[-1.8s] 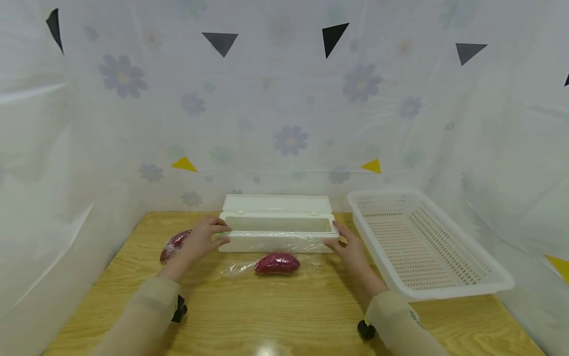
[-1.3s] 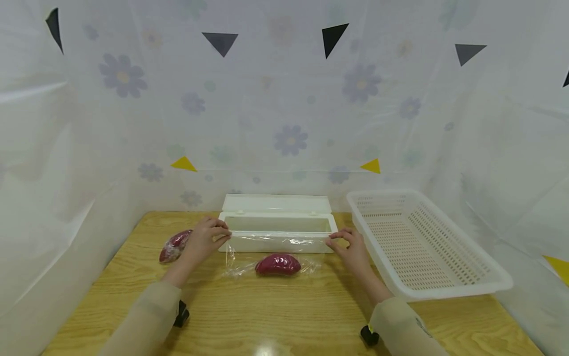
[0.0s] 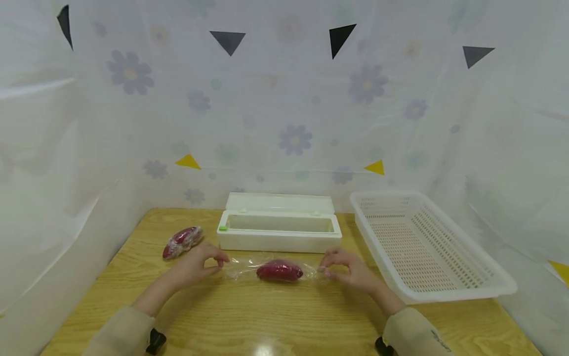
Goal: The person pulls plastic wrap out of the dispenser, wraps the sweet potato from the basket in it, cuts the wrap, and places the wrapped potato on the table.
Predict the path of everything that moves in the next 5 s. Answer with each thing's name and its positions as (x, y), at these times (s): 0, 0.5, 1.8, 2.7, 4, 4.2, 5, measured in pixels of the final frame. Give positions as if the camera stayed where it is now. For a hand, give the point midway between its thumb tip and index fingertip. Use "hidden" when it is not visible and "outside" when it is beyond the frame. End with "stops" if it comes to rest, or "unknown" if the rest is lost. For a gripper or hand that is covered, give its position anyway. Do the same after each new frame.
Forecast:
sheet of clear plastic wrap: (276, 267) (276, 272) (280, 276) (281, 272) (286, 277) (288, 277) (276, 279)
left hand: (227, 266) (223, 269) (274, 257) (279, 267) (287, 278) (289, 278) (256, 277)
right hand: (325, 273) (327, 286) (292, 256) (290, 268) (293, 279) stops

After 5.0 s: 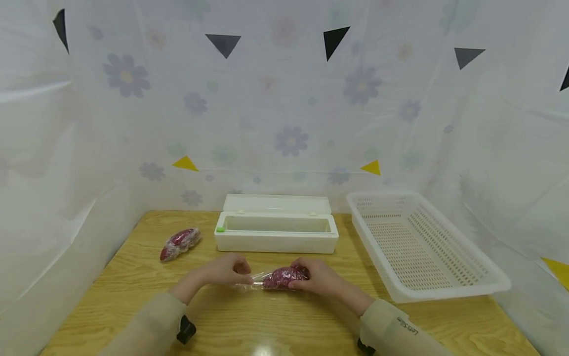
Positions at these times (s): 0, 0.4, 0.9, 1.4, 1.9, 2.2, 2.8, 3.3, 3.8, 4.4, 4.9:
sheet of clear plastic wrap: (274, 280) (271, 278) (274, 276) (279, 276) (284, 276) (284, 276) (285, 276) (284, 278) stops
left hand: (254, 278) (240, 282) (245, 272) (263, 268) (279, 270) (278, 272) (283, 274) (285, 274) (281, 275) (278, 279) (277, 282)

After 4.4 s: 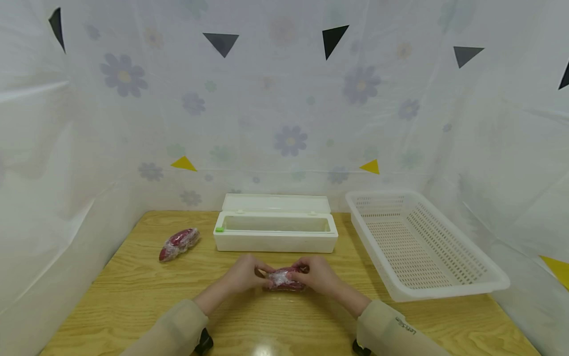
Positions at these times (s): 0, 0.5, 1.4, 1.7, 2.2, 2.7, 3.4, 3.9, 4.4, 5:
right hand: (291, 272) (289, 274) (290, 275) (304, 268) (318, 281) (323, 274) (305, 263) (289, 267) stops

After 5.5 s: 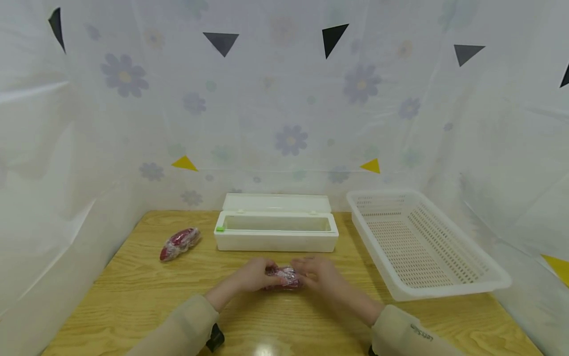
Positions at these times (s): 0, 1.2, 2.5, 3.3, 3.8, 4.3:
purple sweet potato: (284, 278) (286, 282) (280, 274) (232, 252) (203, 249) (198, 253)
sheet of clear plastic wrap: (284, 277) (286, 282) (282, 274) (235, 252) (206, 249) (200, 253)
left hand: (285, 278) (286, 278) (283, 271) (232, 256) (205, 245) (196, 250)
right hand: (295, 270) (296, 273) (289, 272) (318, 250) (326, 255) (326, 260)

